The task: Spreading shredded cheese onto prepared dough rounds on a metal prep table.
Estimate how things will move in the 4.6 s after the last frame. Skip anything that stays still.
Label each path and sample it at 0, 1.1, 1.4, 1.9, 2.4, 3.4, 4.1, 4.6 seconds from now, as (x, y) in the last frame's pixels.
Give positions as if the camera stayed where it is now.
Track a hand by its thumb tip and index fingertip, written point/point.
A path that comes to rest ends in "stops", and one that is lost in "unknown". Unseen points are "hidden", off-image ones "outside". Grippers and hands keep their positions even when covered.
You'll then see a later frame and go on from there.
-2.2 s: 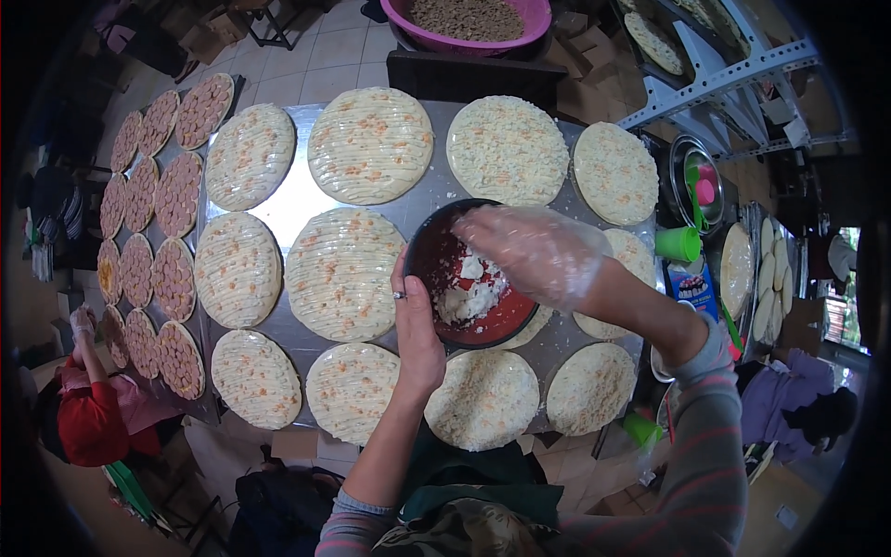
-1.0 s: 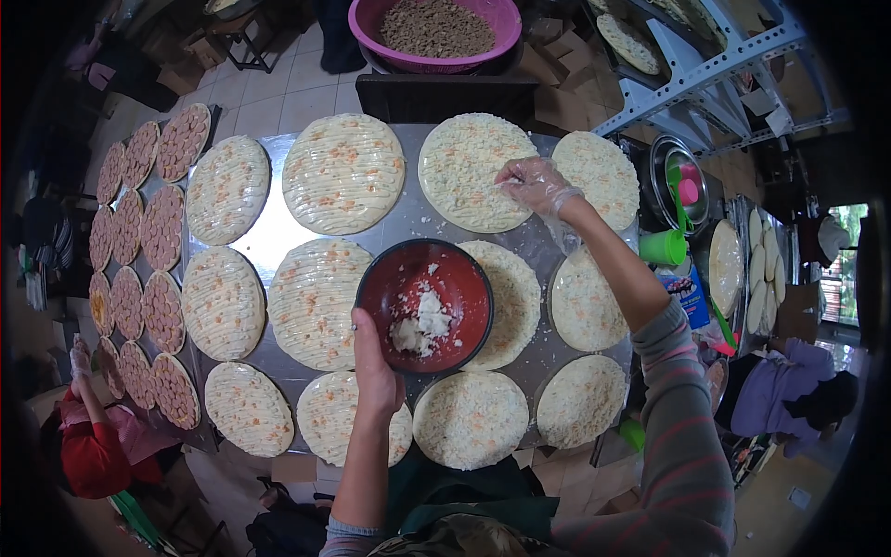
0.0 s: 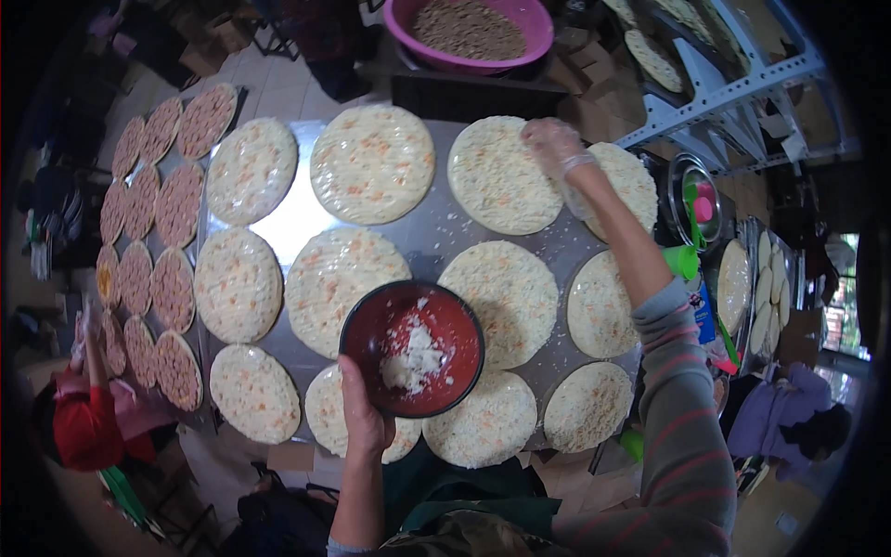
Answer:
red and black bowl with cheese remnants: (412, 348) outside outside (230, 549) (153, 497) (63, 374) (39, 333) (28, 298)
left hand: (335, 361)/(367, 330) outside outside outside/(232, 553) (154, 508)/(153, 498) (63, 387)/(64, 377) (38, 343)/(40, 335) unknown
right hand: (528, 143)/(525, 140) (309, 544)/(317, 541) outside outside/(198, 556) (126, 493)/(128, 488) (52, 338)/(55, 339) (39, 287)/(42, 288) (27, 291)/(27, 288)

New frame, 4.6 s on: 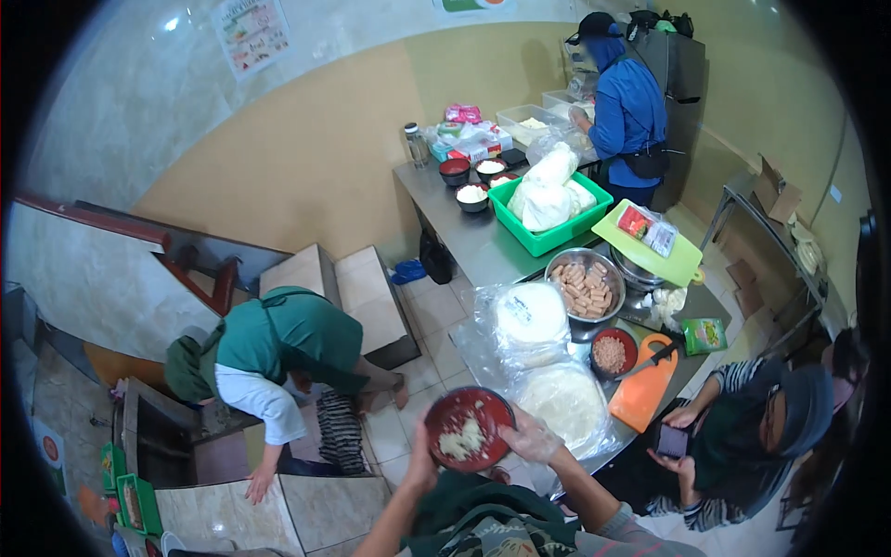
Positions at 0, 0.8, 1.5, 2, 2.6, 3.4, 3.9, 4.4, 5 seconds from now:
red and black bowl with cheese remnants: (469, 429) (495, 265) (466, 209) hidden hidden hidden hidden hidden hidden
red and black bowl full of shredded cheese: (472, 196) (476, 199) (418, 184) (494, 255) outside hidden hidden hidden hidden
left hand: (416, 421)/(434, 406) (472, 216)/(473, 219) (414, 199)/(419, 201) (461, 253)/(466, 255) (555, 539)/(559, 539) unknown
right hand: (500, 430)/(497, 406) (504, 269)/(515, 267) (465, 229)/(475, 227) (510, 311)/(529, 303) outside unknown

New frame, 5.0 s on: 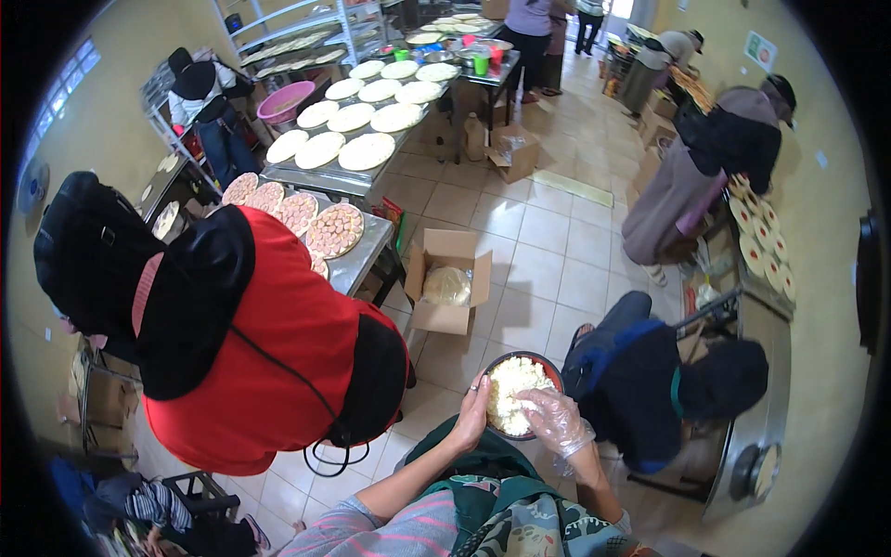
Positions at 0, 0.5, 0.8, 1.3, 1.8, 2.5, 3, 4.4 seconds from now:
red and black bowl full of shredded cheese: (521, 394) (534, 261) (542, 196) (499, 142) (447, 156) (436, 144) (435, 135) (426, 145)
left hand: (484, 378)/(493, 368) (501, 251)/(506, 251) (512, 194)/(516, 199) (475, 147)/(481, 150) (434, 166)/(435, 170) (441, 146)/(432, 158) (441, 138)/(432, 149) (432, 150)/(425, 157)
right hand: (529, 407)/(523, 395) (546, 255)/(541, 249) (552, 180)/(547, 179) (485, 101)/(482, 108) (411, 108)/(411, 112) (381, 122)/(378, 126) (376, 127)/(374, 131) (381, 116)/(379, 119)

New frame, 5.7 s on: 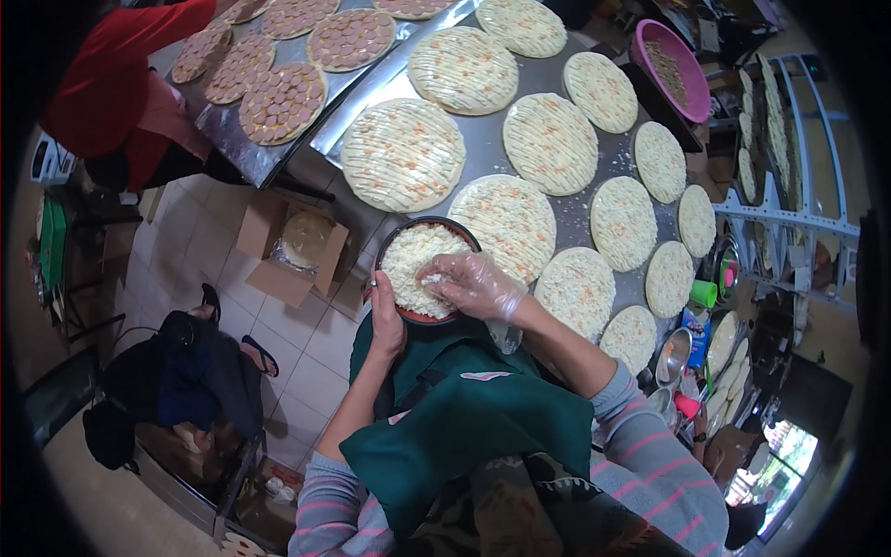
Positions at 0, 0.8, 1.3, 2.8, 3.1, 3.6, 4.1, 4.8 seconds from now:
red and black bowl full of shredded cheese: (427, 270) (404, 305) (437, 312) (449, 311) (447, 309) (446, 305) (443, 300) (435, 297)
left hand: (377, 274)/(393, 257) (364, 297)/(380, 289) (416, 285)/(426, 276) (429, 281)/(441, 275) (428, 278)/(439, 272) (424, 274)/(435, 268) (417, 272)/(429, 265) (410, 268)/(424, 263)
right hand: (432, 289)/(424, 279) (546, 234)/(541, 230) (553, 260)/(546, 256) (483, 295)/(483, 292) (536, 268)/(536, 266) (495, 270)/(491, 260) (424, 311)/(436, 302) (484, 248)/(482, 244)

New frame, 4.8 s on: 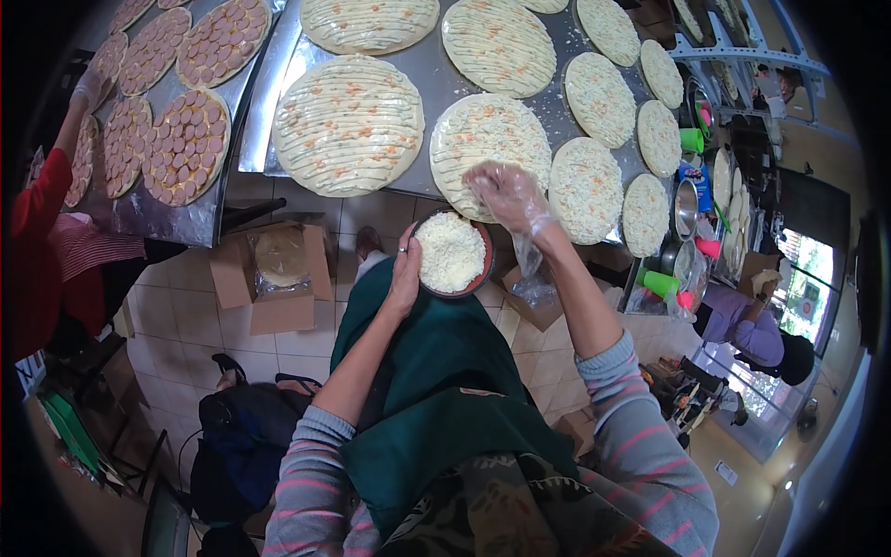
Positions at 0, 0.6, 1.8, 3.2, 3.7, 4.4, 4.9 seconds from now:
red and black bowl full of shredded cheese: (451, 253) (442, 256) (463, 257) (456, 257) (436, 259) (415, 276) (421, 256)
left hand: (413, 237)/(421, 223) (403, 242)/(410, 227) (427, 241)/(434, 226) (420, 239)/(427, 225) (398, 249)/(404, 232) (375, 275)/(377, 250) (370, 252)/(380, 226)
right hand: (481, 182)/(475, 179) (488, 175)/(480, 169) (508, 192)/(503, 189) (505, 217)/(500, 213) (471, 155)/(467, 146) (413, 309)/(410, 294) (440, 276)/(432, 262)

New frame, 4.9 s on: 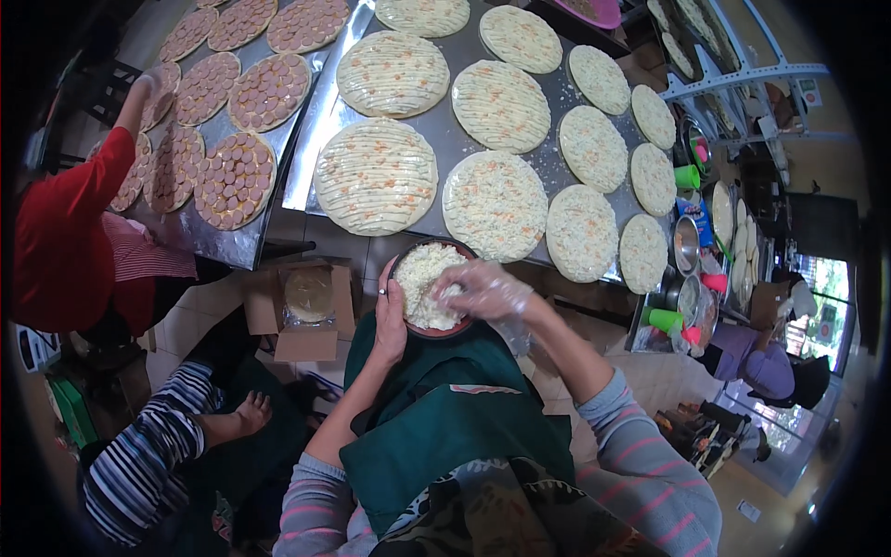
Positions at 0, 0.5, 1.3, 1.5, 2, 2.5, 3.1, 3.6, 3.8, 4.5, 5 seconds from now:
red and black bowl full of shredded cheese: (433, 288) (390, 307) (385, 287) (391, 278) (443, 243) (413, 244) (397, 225) (383, 220) (394, 217) (451, 195) (451, 188)
left hand: (390, 282)/(399, 262) (339, 318)/(358, 301) (331, 311)/(347, 288) (336, 299)/(354, 277) (394, 248)/(409, 236) (363, 260)/(380, 242) (338, 224)/(364, 213) (322, 210)/(352, 204) (334, 206)/(362, 199) (402, 178)/(416, 170) (399, 176)/(416, 175)
right hand: (448, 304)/(441, 293) (473, 183)/(468, 184) (487, 184)/(481, 181) (492, 192)/(484, 192) (463, 260)/(454, 249) (505, 168)/(499, 167) (523, 225)/(514, 218) (534, 234)/(526, 228) (509, 224)/(497, 215) (451, 207)/(448, 192) (503, 95)/(503, 94)

